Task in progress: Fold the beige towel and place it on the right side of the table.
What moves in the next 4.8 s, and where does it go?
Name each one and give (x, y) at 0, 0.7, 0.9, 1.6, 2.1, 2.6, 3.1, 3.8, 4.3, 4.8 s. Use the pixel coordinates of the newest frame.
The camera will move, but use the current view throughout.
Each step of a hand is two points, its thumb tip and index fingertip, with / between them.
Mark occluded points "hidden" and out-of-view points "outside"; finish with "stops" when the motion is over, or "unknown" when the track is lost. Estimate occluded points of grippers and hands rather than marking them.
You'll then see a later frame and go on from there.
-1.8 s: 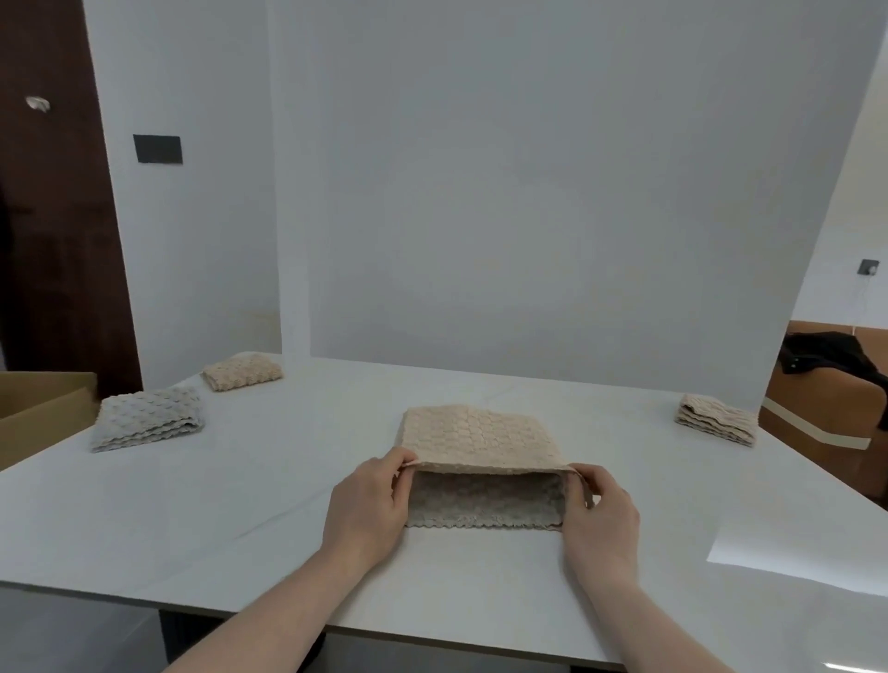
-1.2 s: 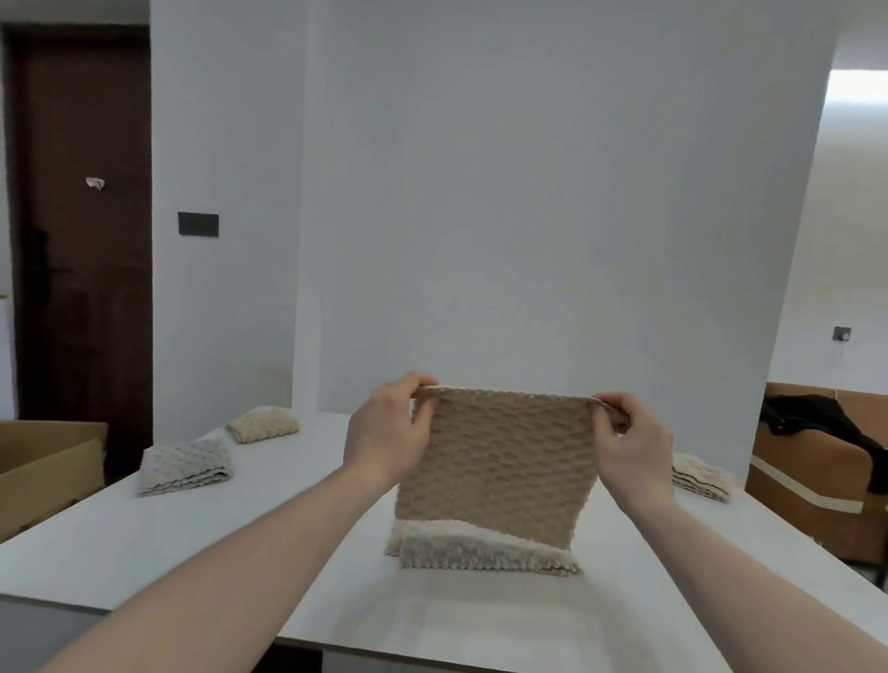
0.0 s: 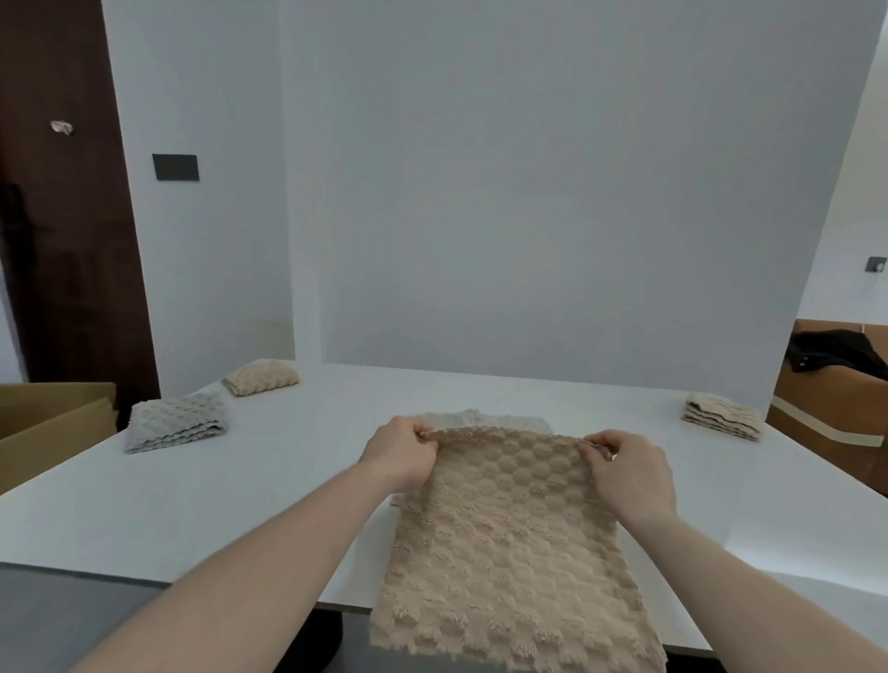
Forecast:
beige towel: (511, 541) (503, 520) (504, 510) (516, 546) (521, 563) (516, 564) (512, 556) stops
left hand: (432, 442)/(443, 443) (426, 432)/(430, 430) (415, 419)/(425, 419) (413, 448)/(429, 462) (424, 532)/(432, 547) (411, 571)/(430, 569) (530, 543)/(522, 494) (499, 546)/(474, 493) (427, 530)/(427, 489) (510, 556)/(491, 501)
right hand: (586, 440)/(583, 445) (569, 432)/(559, 431) (573, 422)/(561, 421) (603, 476)/(589, 480) (623, 561)/(611, 564) (606, 582)/(614, 604) (553, 502)/(540, 476) (549, 536)/(556, 493) (551, 537)/(560, 492) (551, 538)/(565, 490)

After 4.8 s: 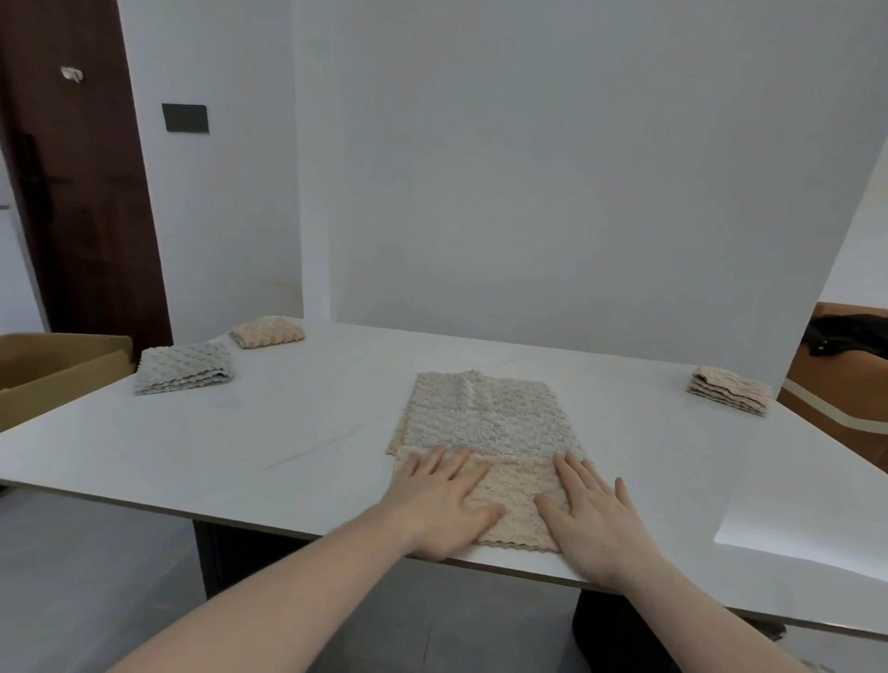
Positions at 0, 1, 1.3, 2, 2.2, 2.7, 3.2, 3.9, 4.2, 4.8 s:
beige towel: (499, 501) (493, 492) (454, 492) (442, 486) (441, 487) (450, 490) (439, 491) (448, 484) (462, 428) (580, 289)
left hand: (500, 503)/(485, 454) (404, 469)/(393, 432) (399, 459)/(403, 442) (416, 461)/(399, 476) (410, 463)/(398, 450) (437, 485)/(433, 444) (401, 457)/(410, 456) (419, 480)/(404, 473) (430, 419)/(416, 422) (519, 293)/(504, 282)
right hand: (542, 490)/(560, 447) (554, 440)/(562, 445) (481, 427)/(486, 414) (478, 457)/(474, 433) (470, 486)/(474, 447) (469, 490)/(481, 449) (471, 489)/(481, 451) (484, 489)/(496, 451) (501, 442)/(503, 425) (617, 302)/(611, 309)

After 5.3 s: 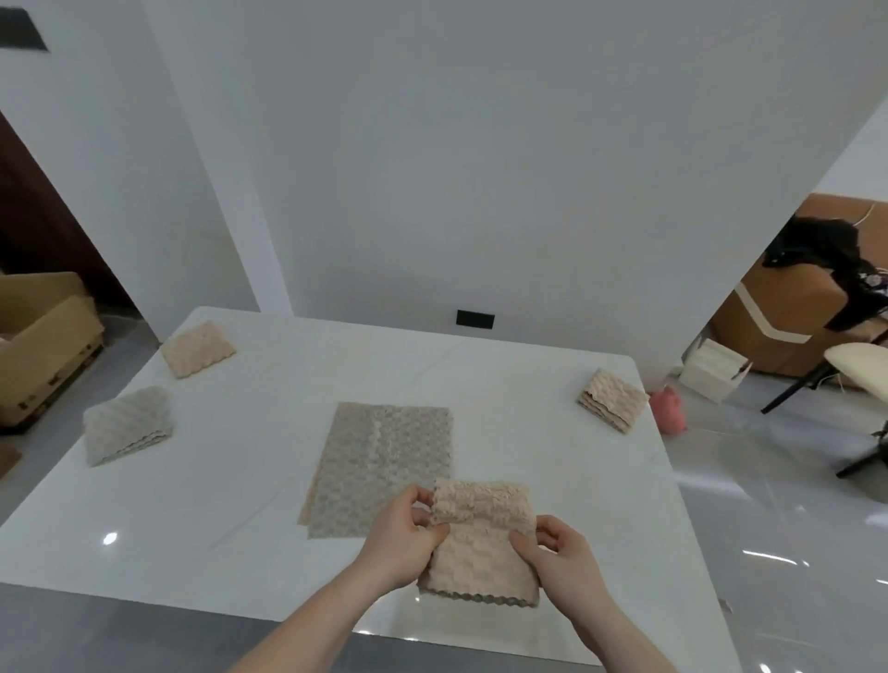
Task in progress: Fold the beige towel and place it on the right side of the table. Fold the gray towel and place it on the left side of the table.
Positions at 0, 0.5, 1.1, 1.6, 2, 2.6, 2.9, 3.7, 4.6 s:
beige towel: (481, 541) (599, 539) (636, 530) (654, 501) (634, 485) (643, 487) (646, 479) stops
left hand: (446, 526)/(438, 509) (580, 552)/(559, 533) (634, 551)/(632, 521) (692, 516)/(663, 497) (669, 511)/(646, 494) (670, 519)/(645, 495) (610, 525)/(591, 497) (467, 644)/(458, 600) (315, 548)/(331, 521)
right hand: (515, 536)/(514, 538) (646, 523)/(642, 522) (679, 512)/(675, 513) (689, 469)/(681, 463) (676, 457)/(661, 448) (670, 468)/(647, 441) (647, 479)/(625, 452) (580, 561)/(563, 526) (412, 547)/(414, 517)

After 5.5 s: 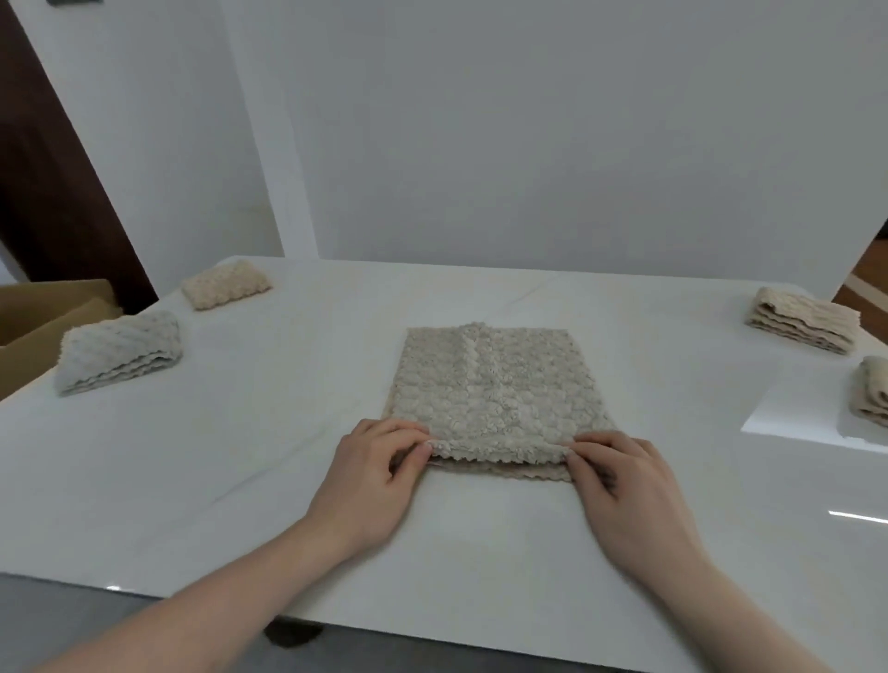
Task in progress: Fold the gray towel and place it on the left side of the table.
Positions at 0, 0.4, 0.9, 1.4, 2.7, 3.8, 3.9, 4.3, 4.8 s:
gray towel: (495, 391) (492, 403) (494, 378) (504, 314) (514, 516) (492, 555) (491, 552) (493, 551) (504, 544)
left hand: (427, 443)/(436, 444) (422, 454)/(429, 450) (417, 397)/(429, 390) (344, 178)/(386, 166) (382, 347)/(381, 353) (336, 462)/(355, 479) (340, 501)/(355, 522) (340, 561)/(352, 582) (490, 548)/(487, 483)
right hand: (573, 460)/(563, 454) (574, 491)/(578, 468) (601, 425)/(592, 424) (729, 257)/(673, 213) (659, 393)/(659, 396) (659, 545)/(632, 539) (658, 590)/(632, 586) (656, 655)/(627, 656) (577, 548)/(574, 486)

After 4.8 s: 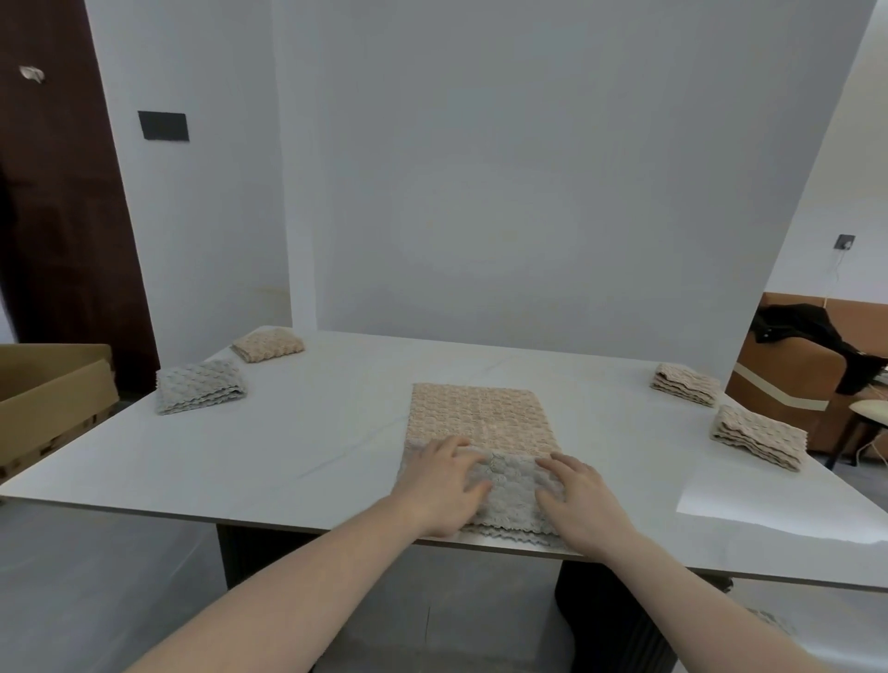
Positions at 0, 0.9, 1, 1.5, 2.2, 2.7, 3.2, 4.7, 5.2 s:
gray towel: (497, 493) (478, 493) (478, 493) (486, 495) (506, 482) (465, 482) (463, 482) (453, 485) (456, 482)
left hand: (492, 477)/(486, 453) (443, 477)/(421, 441) (443, 477)/(420, 441) (416, 461)/(396, 427) (431, 474)/(411, 433) (415, 467)/(418, 443) (424, 457)/(421, 474) (432, 466)/(431, 470) (434, 477)/(420, 441)
right hand: (539, 486)/(537, 458) (523, 493)/(540, 457) (521, 493)/(539, 458) (564, 485)/(583, 467) (563, 449)/(575, 431) (478, 433)/(488, 402) (486, 441)/(482, 417) (475, 477)/(478, 448) (484, 478)/(494, 447)

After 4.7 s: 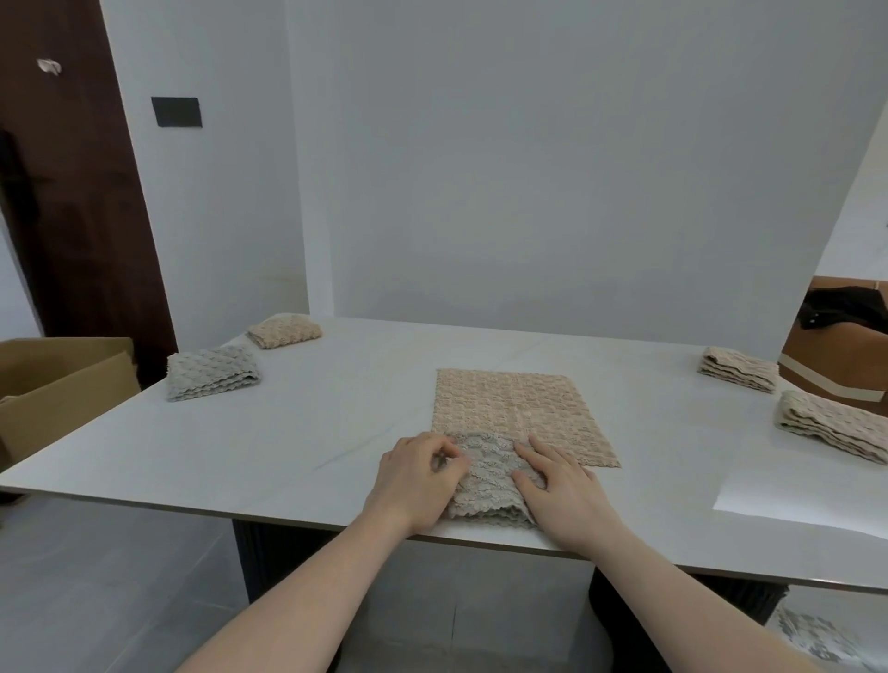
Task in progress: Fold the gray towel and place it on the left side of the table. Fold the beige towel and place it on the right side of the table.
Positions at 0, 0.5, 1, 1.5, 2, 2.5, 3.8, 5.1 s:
gray towel: (488, 477) (492, 471) (503, 451) (487, 358) (338, 352) (260, 340) (85, 382) (69, 349)
left hand: (465, 456)/(463, 460) (468, 468)/(450, 428) (479, 454)/(433, 444) (445, 376)/(435, 369) (285, 367)/(281, 363) (215, 354)/(205, 344) (56, 407)/(52, 415) (43, 347)/(104, 342)
right hand: (514, 468)/(514, 437) (524, 470)/(535, 435) (536, 440)/(550, 417) (528, 351)/(518, 346) (383, 348)/(379, 346) (303, 342)/(306, 341) (123, 377)/(119, 378) (101, 353)/(135, 345)

